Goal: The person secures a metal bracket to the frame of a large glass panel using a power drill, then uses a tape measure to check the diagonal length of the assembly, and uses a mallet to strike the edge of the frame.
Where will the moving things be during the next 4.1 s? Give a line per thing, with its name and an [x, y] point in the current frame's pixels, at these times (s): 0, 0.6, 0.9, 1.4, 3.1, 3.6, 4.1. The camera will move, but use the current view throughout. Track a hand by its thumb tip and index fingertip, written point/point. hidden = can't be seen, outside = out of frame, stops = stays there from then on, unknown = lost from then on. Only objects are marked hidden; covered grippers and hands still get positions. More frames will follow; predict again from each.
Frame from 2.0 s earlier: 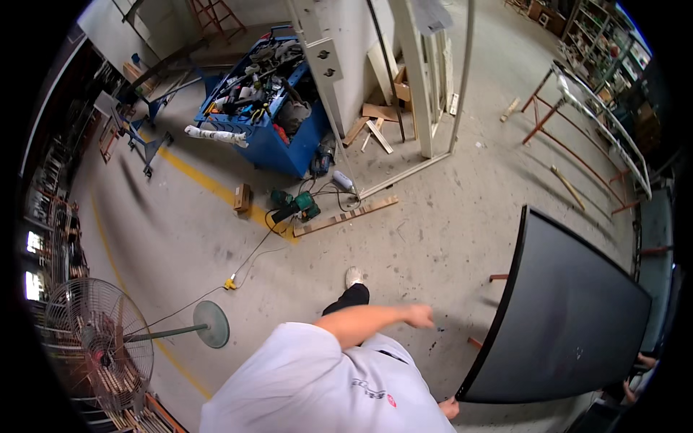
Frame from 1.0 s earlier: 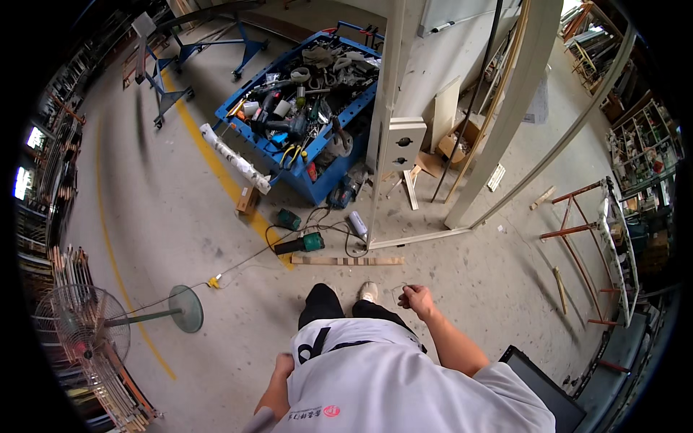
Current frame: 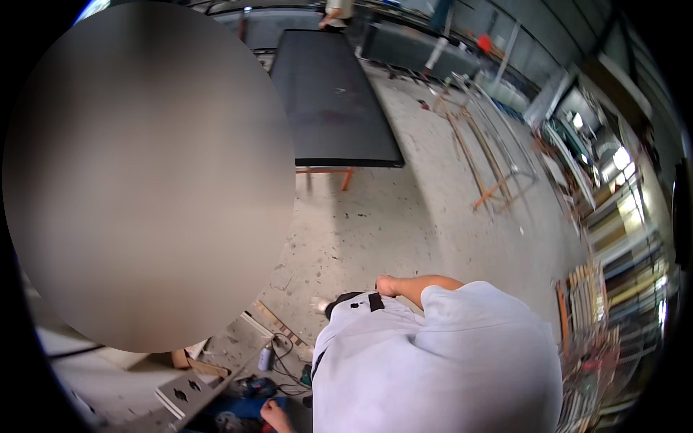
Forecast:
left hand: [271, 398]/[271, 398] [341, 339]/[342, 343] [382, 324]/[379, 327] [389, 257]/[385, 260] [347, 129]/[345, 131] [372, 126]/[367, 126] [407, 95]/[408, 94]
right hand: [382, 296]/[384, 294] [440, 313]/[441, 317] [459, 297]/[457, 300] [460, 288]/[459, 290] [478, 152]/[479, 156] [457, 123]/[457, 125] [454, 109]/[455, 112]

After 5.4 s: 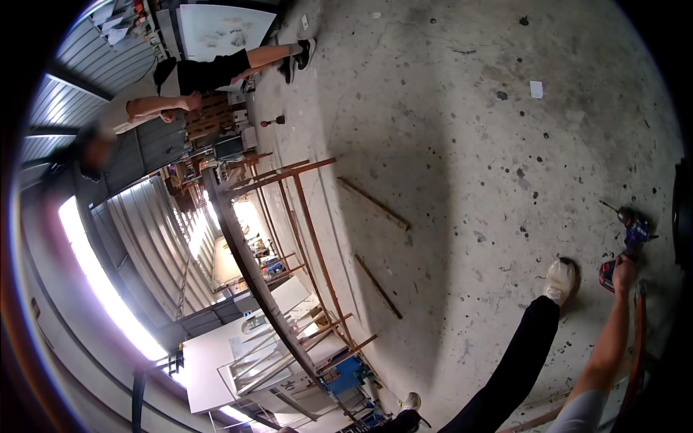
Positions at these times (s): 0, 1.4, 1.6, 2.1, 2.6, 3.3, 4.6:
blue and red cordless drill: [632, 238] [270, 375] [280, 381] [308, 415] [314, 416] [308, 401] [299, 405]
small metal screw: hidden hidden hidden [332, 426] [326, 424] [313, 396] [303, 397]
left hand: [317, 427]/[317, 431] [318, 402]/[317, 402] [329, 420]/[328, 418] [333, 427]/[331, 425] [327, 426]/[325, 424] [313, 396]/[312, 396] [302, 397]/[303, 397]
right hand: [618, 258]/[621, 258] [281, 370]/[280, 368] [288, 382]/[288, 379] [307, 415]/[308, 415] [314, 417]/[314, 414] [311, 403]/[307, 398] [302, 400]/[305, 404]

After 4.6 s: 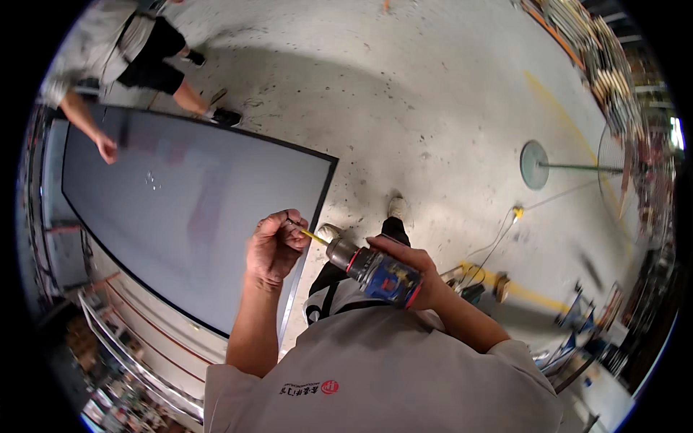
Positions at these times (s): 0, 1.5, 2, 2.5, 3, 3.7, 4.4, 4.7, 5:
blue and red cordless drill: [379, 275] [366, 227] [373, 223] [377, 217] [378, 219] [415, 239] [404, 236] [409, 246] [404, 250]
small metal screw: [293, 224] [317, 183] [320, 181] [323, 180] hidden hidden hidden hidden hidden
small metal screw: hidden hidden hidden hidden hidden hidden [152, 199] [178, 200] [215, 202]
left hand: [280, 214]/[293, 218] [316, 192]/[321, 189] [279, 149]/[264, 158] [281, 149]/[270, 158] [279, 159]/[270, 166] [155, 209]/[151, 206] [155, 204]/[155, 204] [192, 182]/[197, 186] [320, 194]/[321, 205]
right hand: [379, 293]/[372, 239] [360, 242]/[363, 212] [370, 235]/[363, 211] [375, 227]/[367, 201] [375, 229]/[368, 208] [413, 257]/[412, 238] [396, 255]/[399, 240] [400, 265]/[402, 239] [397, 266]/[400, 231]

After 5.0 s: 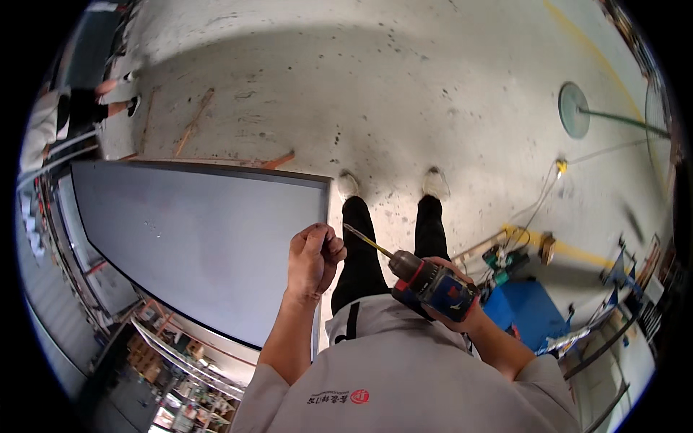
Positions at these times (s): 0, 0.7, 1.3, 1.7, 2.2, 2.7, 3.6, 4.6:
blue and red cordless drill: [433, 286] [457, 295] [449, 290] [399, 257] [395, 245] [403, 236] [408, 230] [442, 255]
small metal screw: [218, 236] [378, 234] [369, 237] [327, 213] [319, 208] [326, 207] hidden hidden
left hand: [321, 226]/[324, 239] [371, 219]/[376, 236] [367, 221]/[368, 238] [326, 213]/[329, 207] [319, 212]/[324, 204] [251, 150]/[246, 164] [242, 153]/[236, 169] [165, 235]/[164, 237]
right hand: [424, 306]/[427, 260] [449, 310]/[451, 268] [446, 304]/[447, 262] [398, 278]/[395, 238] [394, 265]/[385, 228] [401, 255]/[386, 219] [417, 237]/[397, 219] [432, 281]/[433, 242]

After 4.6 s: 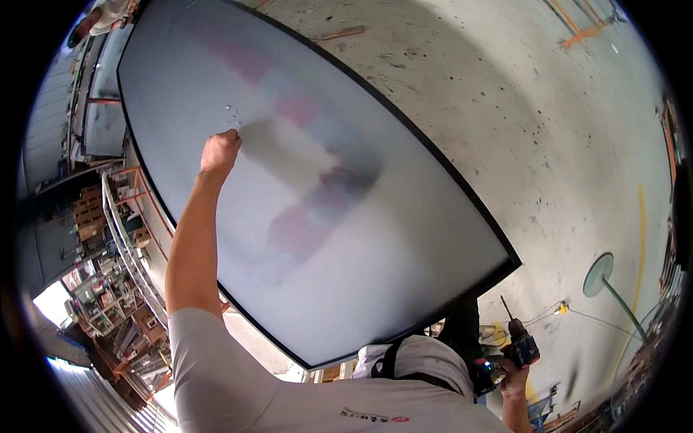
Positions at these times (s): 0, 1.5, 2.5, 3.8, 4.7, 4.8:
blue and red cordless drill: [516, 350] [520, 369] [508, 326] [512, 315] [523, 242] [522, 241]
small metal screw: [236, 130] [508, 315] [504, 278] hidden hidden hidden
left hand: [238, 139]/[234, 140] [511, 308]/[509, 310] [479, 283]/[486, 278] [484, 200]/[463, 195] [446, 298]/[442, 285] [446, 298]/[443, 284]
right hand: [500, 365]/[513, 336] [512, 380]/[525, 352] [503, 343]/[510, 306] [505, 333]/[508, 308] [523, 258]/[526, 222] [522, 260]/[525, 224]

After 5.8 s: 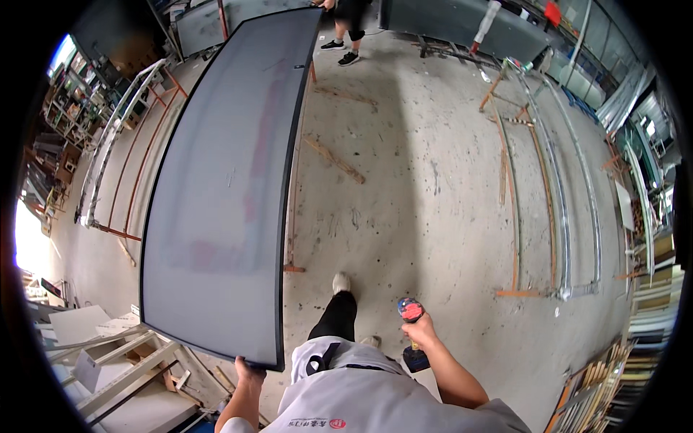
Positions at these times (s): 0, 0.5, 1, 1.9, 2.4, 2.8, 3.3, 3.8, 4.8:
blue and red cordless drill: [412, 323] [388, 198] [327, 105] [332, 71] [359, 79] [346, 97] [343, 94] [343, 94] hidden
long thin hex key: [275, 61] [275, 61] [275, 61] [275, 61] [275, 61] [275, 61] [275, 61] [275, 61] [266, 71]
left hand: [241, 352]/[251, 346] [243, 366]/[252, 372] [286, 222]/[290, 216] [281, 159]/[294, 158] [342, 101]/[346, 104] [351, 110]/[352, 115] [328, 88]/[333, 90] [315, 82]/[316, 84] [312, 71]/[310, 70]
right hand: [405, 327]/[407, 316] [379, 200]/[381, 193] [319, 106]/[322, 104] [327, 72]/[330, 72] [353, 77]/[354, 80] [345, 96]/[345, 96] [353, 96]/[354, 97] [366, 61]/[367, 64] [277, 66]/[276, 65]

